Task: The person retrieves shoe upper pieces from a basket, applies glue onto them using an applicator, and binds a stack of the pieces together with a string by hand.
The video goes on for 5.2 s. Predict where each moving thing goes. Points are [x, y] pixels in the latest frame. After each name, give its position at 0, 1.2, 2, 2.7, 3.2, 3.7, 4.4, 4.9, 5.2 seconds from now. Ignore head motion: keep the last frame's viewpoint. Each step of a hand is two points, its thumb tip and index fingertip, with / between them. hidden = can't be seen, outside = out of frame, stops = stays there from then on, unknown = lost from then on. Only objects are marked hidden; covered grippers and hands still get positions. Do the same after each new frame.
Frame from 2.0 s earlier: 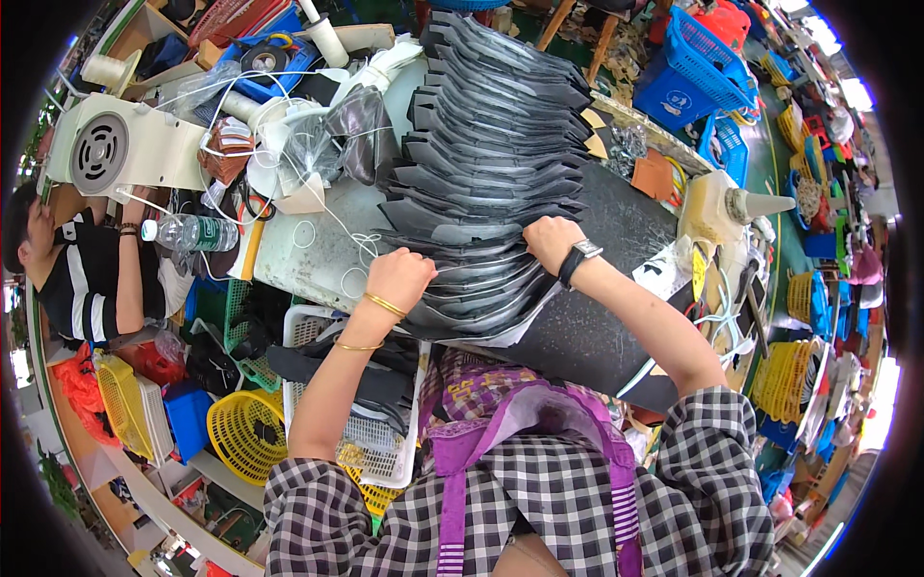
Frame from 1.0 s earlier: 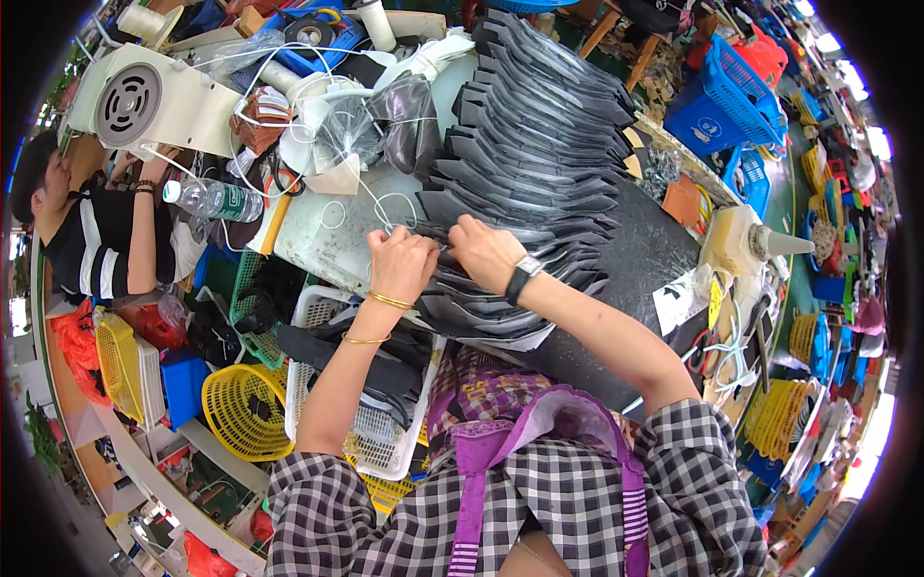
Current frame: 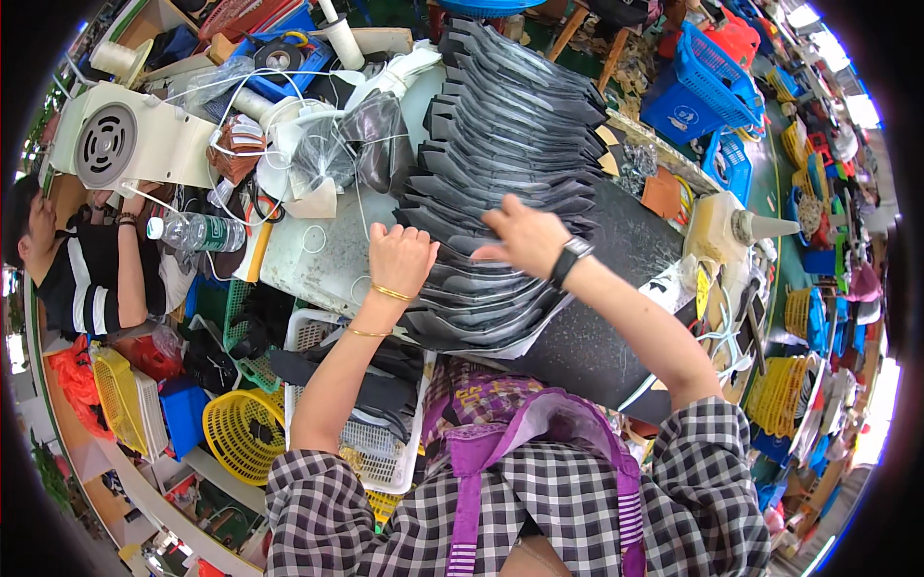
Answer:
white string: [362, 216] [487, 236] [359, 199] [364, 187] [428, 208] [369, 191] [507, 232] [387, 160] [377, 161]
left hand: [434, 244]/[422, 248] [439, 237]/[431, 237] [433, 210]/[418, 213] [430, 213]/[420, 212] [430, 212]/[416, 211] [434, 212]/[430, 211] [462, 238]/[457, 235] [454, 197]/[436, 197] [442, 207]/[427, 206]
right hand: [487, 240]/[499, 224] [547, 232]/[553, 231] [456, 217]/[453, 201] [456, 219]/[462, 201] [452, 215]/[454, 201] [448, 216]/[454, 192] [569, 216]/[570, 215] [485, 202]/[494, 178] [472, 199]/[476, 186]

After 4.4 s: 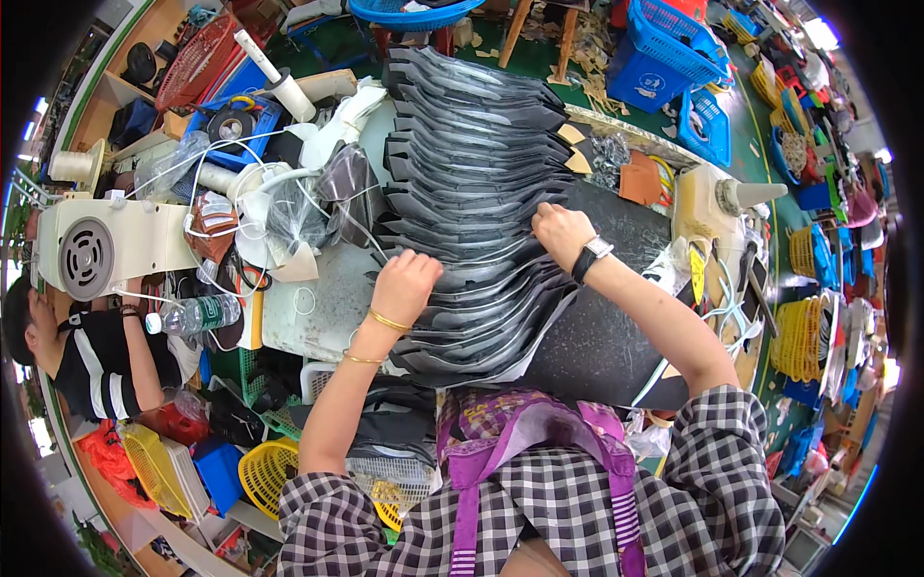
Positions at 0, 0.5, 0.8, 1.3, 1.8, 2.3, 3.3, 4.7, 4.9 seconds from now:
white string: [484, 261] [353, 215] [343, 218] [432, 257] [423, 251] [474, 265] [355, 232] [417, 267] [461, 228]
left hand: [441, 277]/[435, 276] [425, 237]/[408, 242] [416, 251]/[401, 253] [417, 260]/[404, 260] [412, 253]/[402, 253] [422, 291]/[417, 292] [424, 243]/[408, 245] [401, 246]/[393, 240] [408, 247]/[403, 239]
right hand: [544, 230]/[545, 229] [454, 240]/[460, 212] [442, 238]/[442, 225] [440, 246]/[445, 239] [441, 241]/[440, 227] [531, 235]/[539, 242] [442, 251]/[459, 235] [445, 279]/[447, 277] [511, 231]/[516, 228]

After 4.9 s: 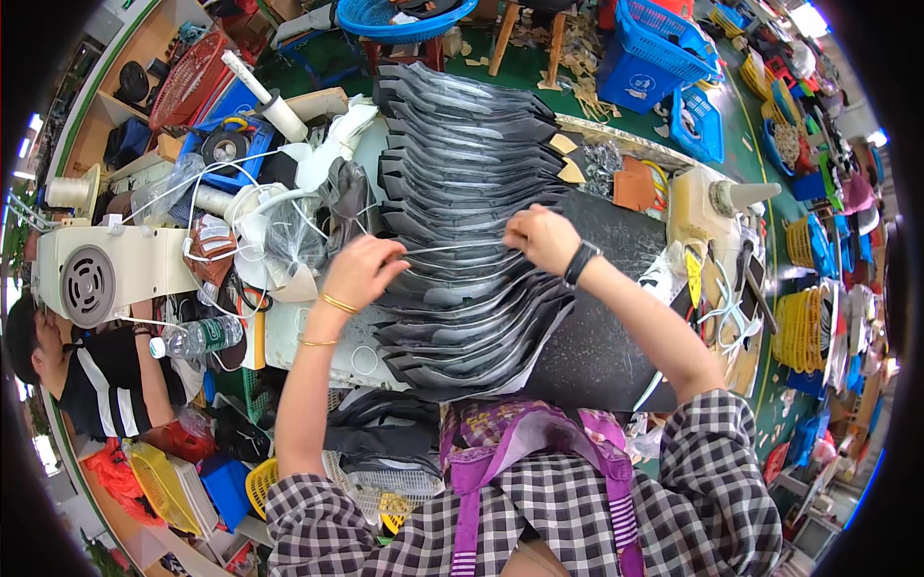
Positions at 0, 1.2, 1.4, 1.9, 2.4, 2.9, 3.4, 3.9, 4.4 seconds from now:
white string: [453, 247] [331, 230] [323, 237] [469, 241] [492, 266] [456, 245] [443, 202] [460, 240] [334, 223]
left hand: [402, 268]/[397, 260] [404, 241]/[387, 240] [398, 247]/[386, 247] [422, 251]/[416, 249] [460, 276]/[457, 272] [449, 246]/[448, 247] [362, 215]/[362, 210] [408, 255]/[401, 255] [415, 221]/[398, 217]
right hand: [503, 247]/[508, 243] [432, 239]/[432, 226] [411, 240]/[409, 234] [510, 223]/[520, 214] [525, 247]/[533, 239] [463, 253]/[470, 238] [518, 207]/[524, 202] [520, 218]/[529, 213] [439, 230]/[447, 203]

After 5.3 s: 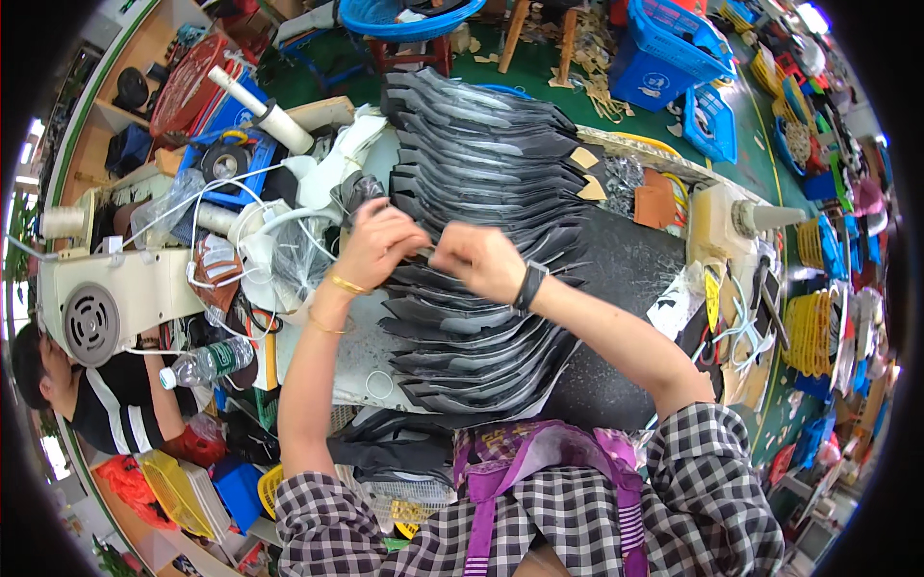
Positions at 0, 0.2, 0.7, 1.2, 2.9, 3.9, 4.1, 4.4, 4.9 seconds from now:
white string: [432, 248] [414, 269] [490, 239] [350, 240] [456, 219] [428, 223] [438, 220] [487, 219] [456, 223]
left hand: [417, 240]/[418, 238] [356, 248]/[359, 249] [434, 251]/[425, 254] [431, 225]/[413, 222] [443, 214]/[426, 212] [419, 226]/[413, 214] [389, 220]/[384, 211] [441, 225]/[436, 221] [446, 202]/[432, 202]
right hand: [439, 273]/[449, 266] [500, 302]/[502, 298] [559, 208]/[566, 202] [457, 236]/[455, 212] [494, 212]/[502, 194] [434, 237]/[442, 232] [504, 231]/[506, 226] [539, 206]/[549, 204] [507, 187]/[527, 179]

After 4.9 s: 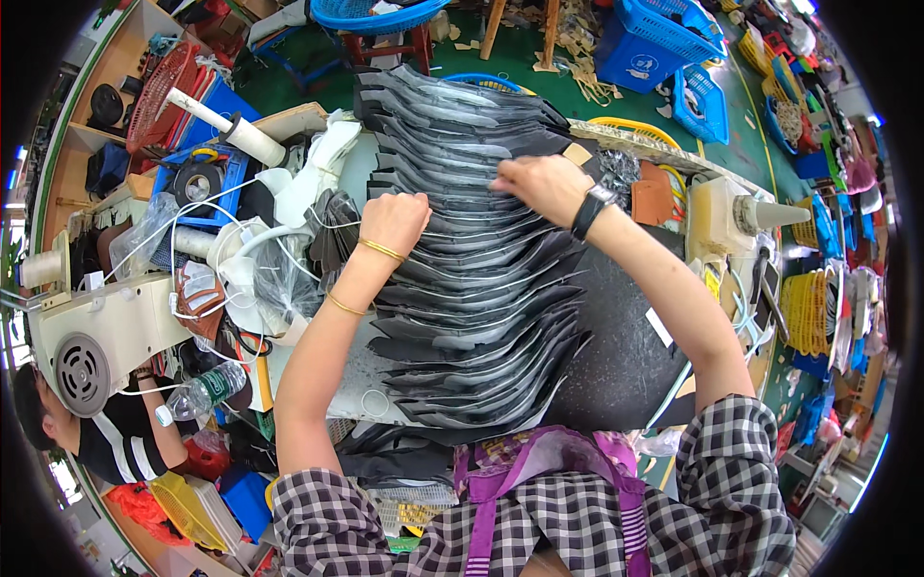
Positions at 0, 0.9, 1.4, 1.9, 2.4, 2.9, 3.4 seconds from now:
white string: [440, 234] [294, 257] [396, 186] [460, 208] [465, 204] [287, 251] [407, 172]
left hand: [428, 212]/[413, 212] [391, 194]/[375, 193] [387, 190]/[383, 191] [386, 219]/[383, 209] [418, 194]/[403, 193] [399, 179]/[381, 174] [398, 177]/[397, 176]
right hand: [492, 194]/[513, 183] [423, 200]/[424, 185] [406, 190]/[414, 174] [518, 211]/[522, 210] [529, 183]/[542, 178] [423, 181]/[427, 169] [408, 177]/[420, 173]

